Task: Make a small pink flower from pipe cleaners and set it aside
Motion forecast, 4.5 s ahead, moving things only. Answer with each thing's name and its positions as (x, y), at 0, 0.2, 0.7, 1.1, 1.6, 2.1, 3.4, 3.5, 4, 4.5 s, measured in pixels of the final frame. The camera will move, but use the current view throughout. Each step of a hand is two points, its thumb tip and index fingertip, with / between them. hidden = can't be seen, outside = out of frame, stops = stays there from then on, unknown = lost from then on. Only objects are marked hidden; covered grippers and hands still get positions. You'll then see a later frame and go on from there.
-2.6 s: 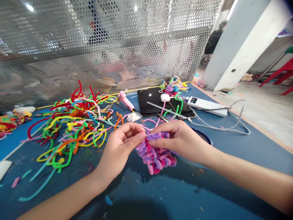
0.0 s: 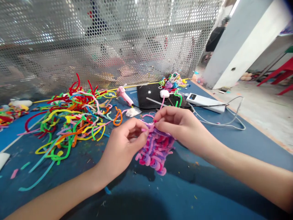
pink and purple woven pipe cleaner piece: (156, 149) (154, 149) (155, 148) (153, 143) (153, 140) (153, 144) (153, 143) (153, 144) stops
left hand: (149, 132)/(148, 133) (148, 133)/(147, 136) (149, 132)/(146, 135) (146, 126)/(144, 127) (143, 122)/(145, 121) (146, 127)/(145, 123) (145, 133)/(145, 128) (146, 133)/(146, 129) (142, 135)/(147, 138) (147, 140)/(141, 133)
right hand: (155, 126)/(155, 125) (154, 126)/(155, 125) (152, 124)/(154, 121) (149, 130)/(151, 126) (149, 129)/(151, 126) (147, 133)/(146, 130) (149, 128)/(149, 133) (149, 128)/(149, 133) (149, 130)/(148, 134) (149, 131)/(147, 134)

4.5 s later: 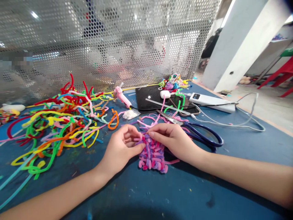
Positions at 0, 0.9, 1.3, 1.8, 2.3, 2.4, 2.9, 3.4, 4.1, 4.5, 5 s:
pink and purple woven pipe cleaner piece: (153, 153) (155, 149) (155, 151) (154, 152) (147, 152) (146, 152) (142, 153) (142, 153) (142, 151) (140, 149) (139, 148)
left hand: (147, 145)/(139, 137) (142, 139)/(147, 139) (149, 142)/(148, 142) (150, 141)/(140, 133) (147, 137)/(138, 131) (149, 139)/(144, 133) (150, 146)/(145, 137) (149, 145)/(144, 138) (147, 138)/(144, 133) (146, 137)/(143, 132) (149, 144)/(139, 135)
right hand: (149, 134)/(146, 138) (151, 129)/(150, 133) (150, 130)/(149, 135) (150, 134)/(149, 135) (147, 138)/(150, 136) (147, 139)/(151, 136) (151, 149)/(145, 136) (148, 143)/(149, 142) (147, 144)/(145, 140) (146, 145)/(149, 134) (145, 155)/(148, 142)

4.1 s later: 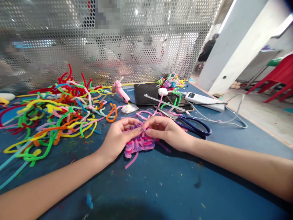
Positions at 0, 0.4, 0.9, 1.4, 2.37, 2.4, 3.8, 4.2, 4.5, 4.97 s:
pink and purple woven pipe cleaner piece: (140, 140) (138, 139) (137, 137) (139, 138) (138, 138) (138, 138) (139, 135) (139, 129) (140, 133) (141, 130)
left hand: (145, 129)/(142, 124) (144, 127)/(141, 124) (147, 133)/(138, 126) (147, 133)/(144, 127) (144, 127)/(141, 125) (144, 127)/(141, 125) (146, 132)/(138, 124) (145, 127)/(143, 124) (146, 132)/(145, 128) (145, 129)/(140, 118)
right hand: (145, 133)/(144, 130) (144, 134)/(147, 125) (143, 143)/(146, 132) (145, 132)/(145, 140) (143, 131)/(143, 134) (142, 132)/(143, 133) (143, 133)/(142, 128) (146, 128)/(143, 124) (147, 131)/(148, 130) (145, 132)/(153, 124)

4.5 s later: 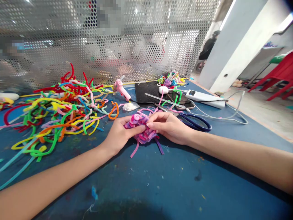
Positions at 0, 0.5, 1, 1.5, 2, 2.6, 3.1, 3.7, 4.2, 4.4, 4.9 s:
pink and purple woven pipe cleaner piece: (142, 129) (143, 126) (142, 124) (143, 127) (139, 128) (139, 129) (138, 127) (136, 128) (137, 128) (136, 129) (140, 135)
left hand: (147, 128)/(146, 124) (146, 125)/(142, 115) (146, 125)/(144, 120) (150, 131)/(150, 123) (145, 123)/(145, 122) (150, 133)/(145, 125) (149, 127)/(144, 123) (146, 125)/(144, 121) (147, 124)/(143, 121) (147, 127)/(144, 121) (151, 133)/(146, 126)
right hand: (148, 126)/(150, 126) (146, 127)/(154, 120) (150, 125)/(150, 121) (144, 128)/(150, 122) (146, 129)/(148, 124) (144, 131)/(150, 129) (149, 120)/(153, 123) (147, 124)/(148, 122) (147, 124)/(149, 121) (149, 133)/(150, 121) (148, 133)/(148, 126)

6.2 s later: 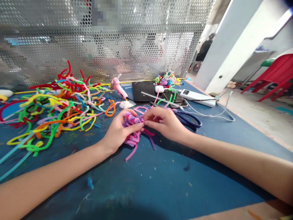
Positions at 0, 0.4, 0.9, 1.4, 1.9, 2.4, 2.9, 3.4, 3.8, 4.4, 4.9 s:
pink and purple woven pipe cleaner piece: (132, 128) (132, 128) (133, 129) (136, 130) (135, 130) (137, 134) (137, 129) (139, 134) (139, 130) (141, 136) (141, 130)
left hand: (145, 125)/(136, 117) (144, 124)/(136, 116) (147, 127)/(137, 119) (143, 132)/(141, 122) (148, 128)/(138, 118) (143, 135)/(142, 122) (147, 125)/(139, 117) (145, 129)/(144, 118) (146, 125)/(140, 115) (145, 131)/(145, 120) (148, 124)/(143, 114)
right hand: (145, 121)/(144, 124) (144, 118)/(148, 118) (145, 119)/(147, 112) (146, 131)/(148, 132) (144, 121)/(144, 120) (146, 137)/(144, 134) (148, 117)/(147, 115) (144, 127)/(140, 127) (145, 119)/(145, 121) (143, 127)/(145, 130) (145, 111)/(147, 116)

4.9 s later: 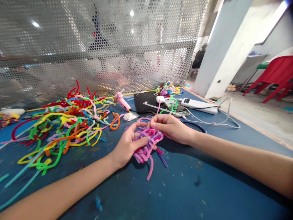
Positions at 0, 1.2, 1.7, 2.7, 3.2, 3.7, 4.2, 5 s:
pink and purple woven pipe cleaner piece: (147, 143) (148, 131) (149, 129) (136, 133) (131, 136) (129, 138) (132, 140) (133, 144)
large scissors with navy handles: (185, 123) (185, 123) (185, 123) (177, 128) (197, 117) (190, 148) (173, 150) (168, 147)
left hand: (154, 138)/(148, 127) (150, 134)/(151, 134) (153, 141)/(151, 137) (132, 125)/(142, 125) (139, 128)/(139, 129) (138, 133)/(136, 140) (140, 130)/(141, 137) (143, 135)/(145, 140)
right hand: (150, 124)/(152, 128) (149, 132)/(158, 141) (147, 134)/(154, 145) (188, 132)/(189, 131) (189, 128)/(204, 122) (186, 151)/(208, 159) (168, 158)/(191, 159) unknown

